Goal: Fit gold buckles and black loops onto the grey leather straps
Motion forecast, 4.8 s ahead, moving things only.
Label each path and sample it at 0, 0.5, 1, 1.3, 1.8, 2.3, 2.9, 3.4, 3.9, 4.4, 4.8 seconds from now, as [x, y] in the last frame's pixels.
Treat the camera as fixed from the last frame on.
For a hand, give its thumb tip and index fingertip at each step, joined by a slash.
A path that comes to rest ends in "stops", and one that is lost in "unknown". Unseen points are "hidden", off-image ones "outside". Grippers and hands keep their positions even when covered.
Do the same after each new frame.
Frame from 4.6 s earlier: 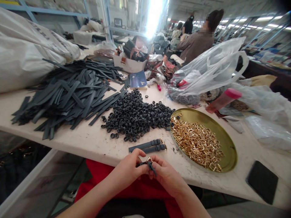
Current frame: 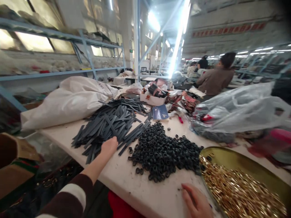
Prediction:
grey leather strap: hidden [138, 200] outside outside outside [181, 197] [187, 194] [182, 205] [181, 202] outside outside
black loop: hidden hidden [180, 180] [178, 194] outside hidden hidden hidden hidden hidden hidden
gold buckle: hidden hidden hidden hidden hidden hidden hidden [194, 215] [189, 212] [186, 217] outside
left hand: [118, 142]/[115, 142] [146, 173]/[143, 173] [167, 213]/[171, 201] [172, 202]/[176, 208] outside [181, 200]/[181, 209] [189, 199]/[188, 207] [195, 211]/[190, 216] [184, 207]/[184, 217] outside outside
right hand: [184, 193]/[182, 187] [188, 175]/[184, 170] [181, 181]/[182, 186] [181, 192]/[178, 189] outside/[188, 216] [218, 175]/[217, 176] [219, 173]/[219, 177] [197, 215]/outside [193, 215]/outside [190, 216]/[188, 214] outside

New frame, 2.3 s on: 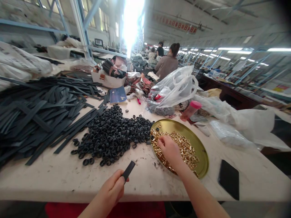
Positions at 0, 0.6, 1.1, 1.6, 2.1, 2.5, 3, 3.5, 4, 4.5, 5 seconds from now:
grey leather strap: [127, 172] [131, 167] [123, 181] [123, 178] [123, 193] [124, 197] [130, 198] [129, 194] [129, 195] [129, 195] [123, 174]
gold buckle: hidden hidden [133, 183] [129, 183] [127, 189] [128, 192] [125, 200] [123, 196] [123, 199] [123, 198] [119, 176]
left hand: [125, 175]/[127, 182] [132, 171]/[132, 178] [133, 180]/[130, 186] [125, 182]/[126, 189] [128, 196]/[128, 205] [130, 198]/[129, 205] [130, 202]/[125, 213] [128, 201]/[123, 210] [129, 203]/[123, 212] [128, 202]/[120, 214] [124, 178]/[127, 176]
right hand: [158, 142]/[158, 142] [160, 139]/[160, 143] [134, 184]/[134, 187] [132, 184]/[131, 188] [130, 187]/[130, 184] [132, 189]/[132, 193] [133, 191]/[133, 198] [127, 201]/[128, 197] [126, 210]/[127, 198] [129, 198]/[131, 200] [136, 155]/[133, 154]

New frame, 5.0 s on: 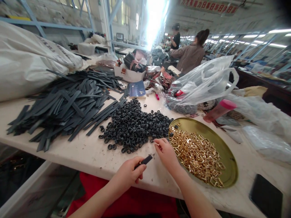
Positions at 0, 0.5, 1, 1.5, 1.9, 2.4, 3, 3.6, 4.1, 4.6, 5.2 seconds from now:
grey leather strap: [144, 162] [144, 164] [146, 182] [144, 179] [146, 174] [150, 192] [150, 203] [151, 187] [140, 169] [144, 168] [149, 166]
grey leather strap: hidden hidden hidden hidden hidden hidden hidden hidden hidden [131, 176] [129, 200]
gold buckle: [140, 163] [143, 169] [146, 177] [146, 174] [156, 167] hidden hidden hidden hidden hidden [161, 159]
black loop: [155, 142] [154, 159] [151, 179] [150, 180] hidden hidden hidden hidden hidden hidden hidden
left hand: [145, 166]/[147, 165] [147, 164]/[145, 173] [147, 185]/[151, 181] [146, 179]/[143, 174] [147, 179]/[147, 179] [152, 198]/[152, 191] [152, 208]/[154, 206] [151, 191]/[150, 198] [104, 118]/[104, 118] [120, 185]/[127, 186] [141, 182]/[144, 176]
right hand: [155, 147]/[152, 146] [156, 158]/[156, 161] [154, 176]/[151, 174] [151, 176]/[146, 179] [151, 167]/[154, 174] [154, 192]/[153, 195] [155, 198]/[153, 202] [153, 184]/[151, 186] [153, 159]/[153, 158] [161, 161]/[159, 156] [154, 139]/[152, 138]

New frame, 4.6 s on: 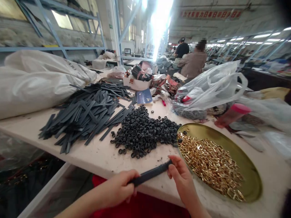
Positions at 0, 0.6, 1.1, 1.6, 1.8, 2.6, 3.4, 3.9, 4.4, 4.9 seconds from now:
grey leather strap: [142, 178] [141, 201] [148, 170] [142, 196] [143, 204] [156, 196] [164, 177] [154, 162] [155, 170] [161, 170]
black loop: hidden [162, 141] [164, 152] [164, 167] [161, 173] [159, 192] hidden hidden hidden hidden
gold buckle: hidden hidden hidden hidden hidden hidden hidden hidden [186, 144] [167, 184]
left hand: [132, 186]/[139, 187] [151, 184]/[154, 179] [151, 166]/[151, 174] [152, 180]/[155, 180] [153, 182]/[155, 184] [154, 198]/[154, 211] [160, 181]/[159, 177] [154, 165]/[151, 174] [156, 174]/[153, 181] [165, 177]/[162, 180]
right hand: [170, 165]/[168, 161] [163, 144]/[161, 143] [164, 150]/[165, 150] [166, 164]/[167, 168] [163, 172]/[162, 171] [161, 188]/[158, 185] [159, 183]/[161, 168] [188, 140]/[186, 140] [188, 144]/[187, 146] [169, 179]/[165, 177]

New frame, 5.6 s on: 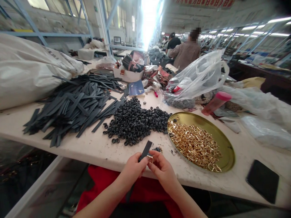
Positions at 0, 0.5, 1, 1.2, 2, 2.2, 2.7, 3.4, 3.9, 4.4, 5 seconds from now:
grey leather strap: [143, 157] [142, 154] [145, 160] [145, 157] [149, 172] [149, 166] [148, 162] [149, 163] [150, 167] [152, 170] [146, 153]
gold buckle: [150, 158] [149, 157] [149, 164] [153, 161] [155, 165] [148, 168] [145, 164] [144, 164] [146, 170] [147, 169] hidden
left hand: [149, 157]/[147, 162] [146, 157]/[145, 162] [148, 165]/[148, 169] [144, 163]/[145, 170] [148, 175]/[153, 184] [148, 171]/[152, 179] [146, 164]/[145, 172] [146, 165]/[144, 172] [148, 174]/[146, 180] [153, 175]/[145, 177] [147, 153]/[147, 158]
right hand: [149, 163]/[149, 154] [149, 160]/[147, 152] [148, 166]/[147, 162] [153, 161]/[154, 158] [157, 164]/[151, 162] [151, 164]/[145, 164] [150, 160]/[148, 165] [145, 166]/[146, 166] [148, 168]/[149, 170] [150, 173]/[153, 176] [167, 129]/[166, 129]

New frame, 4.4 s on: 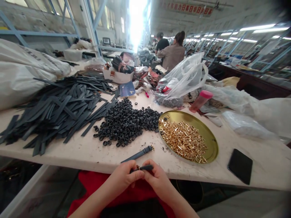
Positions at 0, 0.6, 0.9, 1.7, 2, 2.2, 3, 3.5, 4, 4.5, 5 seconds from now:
grey leather strap: [143, 168] [137, 150] [135, 148] [136, 161] [133, 164] [132, 163] [137, 161] [144, 173] [140, 154] [130, 157] [131, 155]
gold buckle: [138, 168] hidden hidden hidden [137, 164] [137, 161] [148, 159] hidden hidden hidden hidden
black loop: hidden [157, 127] [154, 130] [141, 157] [140, 160] [139, 163] hidden hidden hidden hidden hidden
left hand: [144, 173]/[137, 176] [139, 153]/[139, 158] [139, 150]/[138, 156] [139, 164]/[142, 165] [136, 166]/[138, 160] [136, 164]/[135, 158] [139, 166]/[139, 163] [144, 178]/[145, 172] [137, 154]/[137, 156] [96, 119]/[94, 116] [101, 123]/[104, 121]
right hand: [141, 172]/[144, 173] [158, 128]/[157, 128] [154, 133]/[154, 133] [143, 158]/[143, 157] [145, 156]/[141, 160] [141, 157]/[138, 161] [141, 161]/[141, 162] [145, 173]/[144, 175] [144, 148]/[143, 151] [142, 149]/[141, 144] [144, 145]/[145, 138]

